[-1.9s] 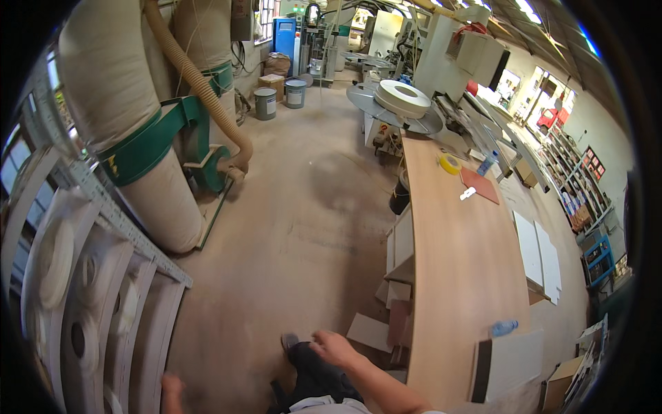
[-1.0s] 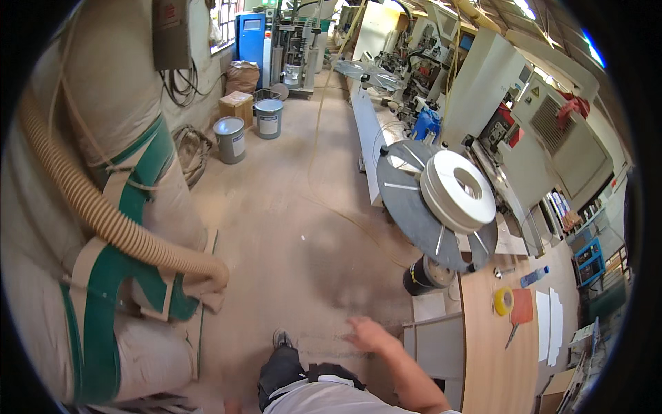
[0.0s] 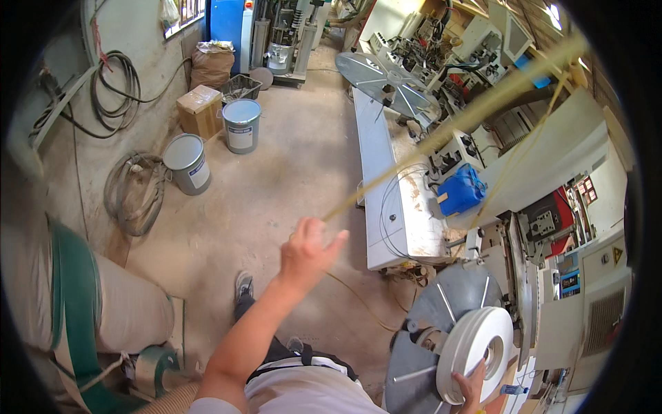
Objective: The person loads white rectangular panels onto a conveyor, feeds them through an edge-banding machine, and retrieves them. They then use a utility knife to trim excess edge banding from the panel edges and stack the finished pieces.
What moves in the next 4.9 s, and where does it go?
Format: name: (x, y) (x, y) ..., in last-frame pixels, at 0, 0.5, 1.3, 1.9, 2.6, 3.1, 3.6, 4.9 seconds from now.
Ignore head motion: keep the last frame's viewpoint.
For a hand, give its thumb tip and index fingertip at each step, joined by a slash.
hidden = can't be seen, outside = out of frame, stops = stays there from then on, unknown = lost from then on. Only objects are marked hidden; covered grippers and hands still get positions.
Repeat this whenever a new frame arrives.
thin yellow hose: (362, 191) (376, 231) (335, 202) hidden hidden hidden hidden hidden
left hand: (337, 240)/(322, 237) (361, 243)/(355, 236) (342, 267)/(330, 264) outside outside unknown
right hand: (456, 378)/(485, 360) (426, 376)/(445, 380) outside outside outside unknown

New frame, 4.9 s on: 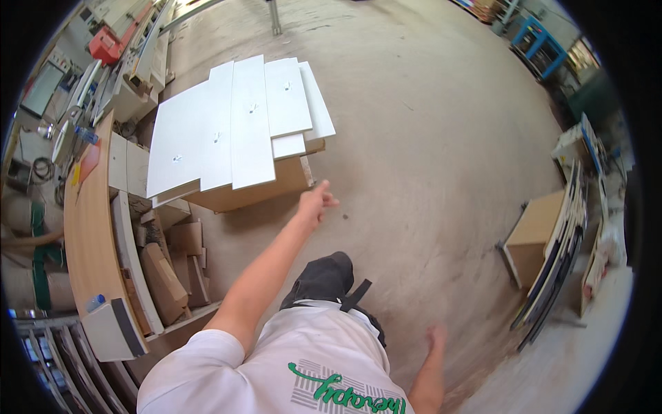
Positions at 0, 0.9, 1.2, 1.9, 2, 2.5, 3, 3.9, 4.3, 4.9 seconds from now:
white rectangular panel with label: (251, 122) (284, 77) (264, 39) (175, 27) (159, 36) (110, 86) (105, 81) (103, 78) (101, 72) (100, 66)
left hand: (325, 180)/(329, 197) (299, 118)/(294, 126) (281, 70)/(268, 76) (172, 41)/(178, 44) (156, 51)/(164, 53) (111, 100)/(112, 110) (121, 86)/(115, 91) (121, 87)/(115, 93) (115, 95)/(110, 101) (119, 93)/(115, 100)
right hand: (432, 324)/(429, 327) (399, 71)/(403, 72) (286, 9)/(282, 16) (187, 19)/(188, 21) (169, 28)/(170, 30) (120, 73)/(124, 72) (80, 78)/(77, 76) (80, 74)/(77, 72) (123, 77)/(119, 75) (117, 81)/(117, 76)

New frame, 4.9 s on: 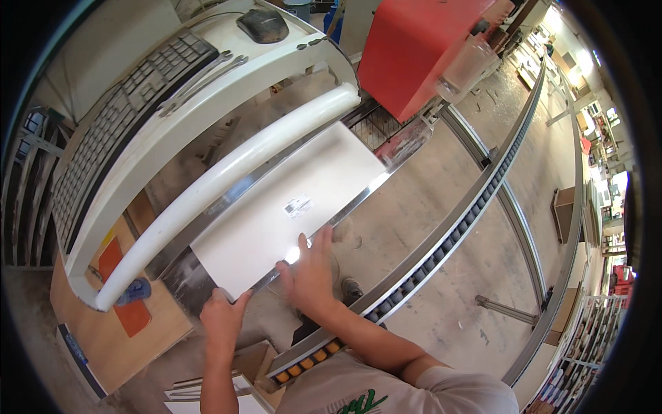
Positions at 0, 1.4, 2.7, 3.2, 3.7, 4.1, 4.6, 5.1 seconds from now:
white rectangular panel with label: (288, 209) (474, 123) (551, 208) hidden hidden hidden hidden hidden
left hand: (248, 294)/(226, 301) (384, 164)/(359, 174) (370, 404)/(360, 407) outside outside outside outside outside
right hand: (282, 265)/(304, 237) (417, 143)/(420, 139) (370, 374)/(369, 374) outside outside outside outside outside

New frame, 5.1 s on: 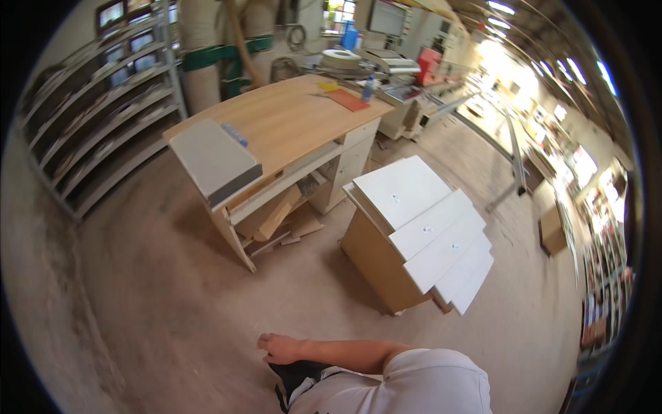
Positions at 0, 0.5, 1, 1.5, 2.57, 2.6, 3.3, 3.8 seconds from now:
white edge-banding roll: (340, 55) (340, 55) (340, 55) (340, 55) (340, 55) (340, 55) (340, 54) (360, 36)
left hand: (212, 397)/(208, 398) (131, 295)/(129, 299) (106, 211)/(103, 214) (137, 139)/(134, 141) (248, 74)/(246, 75) (248, 74)/(246, 76) (323, 62)/(322, 63) (313, 70)/(315, 72)
right hand: (267, 357)/(261, 346) (144, 257)/(144, 249) (129, 178)/(133, 177) (168, 103)/(172, 102) (306, 54)/(314, 49) (311, 53)/(318, 48) (325, 56)/(338, 54) (353, 29)/(360, 33)

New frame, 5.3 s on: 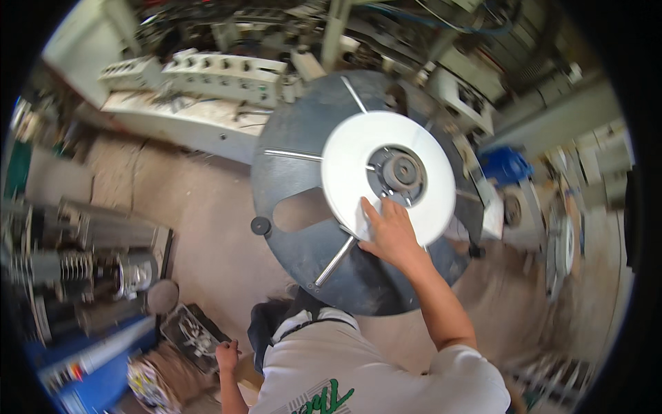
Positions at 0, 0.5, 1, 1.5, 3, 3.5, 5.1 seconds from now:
curved white edge-banding scrap: hidden hidden hidden hidden (199, 80) (175, 317) hidden
left hand: (235, 341)/(235, 349) (177, 238)/(173, 245) (175, 151)/(171, 159) (144, 79)/(144, 92) (153, 133)/(147, 140) (202, 111)/(197, 113) (319, 267)/(317, 258)
right hand: (366, 242)/(367, 200) (284, 179)/(297, 147) (198, 57)/(201, 49) (209, 7)/(210, 7) (165, 114)/(167, 114) (166, 291)/(167, 294) unknown

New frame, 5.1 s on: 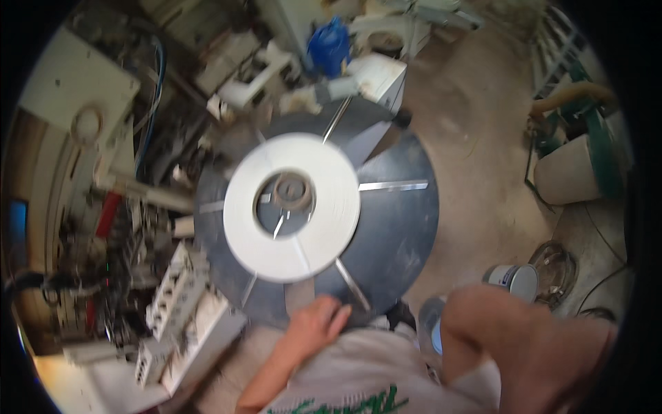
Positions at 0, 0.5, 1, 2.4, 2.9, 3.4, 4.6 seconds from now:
white edge-banding roll: (291, 206) (291, 206) (289, 206) (297, 199) (297, 200) (282, 206) (285, 191)
utility knife blade: hidden (320, 91) (340, 217) (360, 239) (329, 145) (314, 165) (329, 132)
strip of white tape: (302, 256) (302, 256) (302, 256) (310, 234) (194, 262) (274, 245) (242, 216)
left hand: (344, 311)/(335, 310) (322, 309)/(312, 312) (290, 280)/(275, 258) (316, 238)/(316, 246) (228, 256)/(244, 254) (298, 252)/(292, 250) (273, 225)/(270, 220)

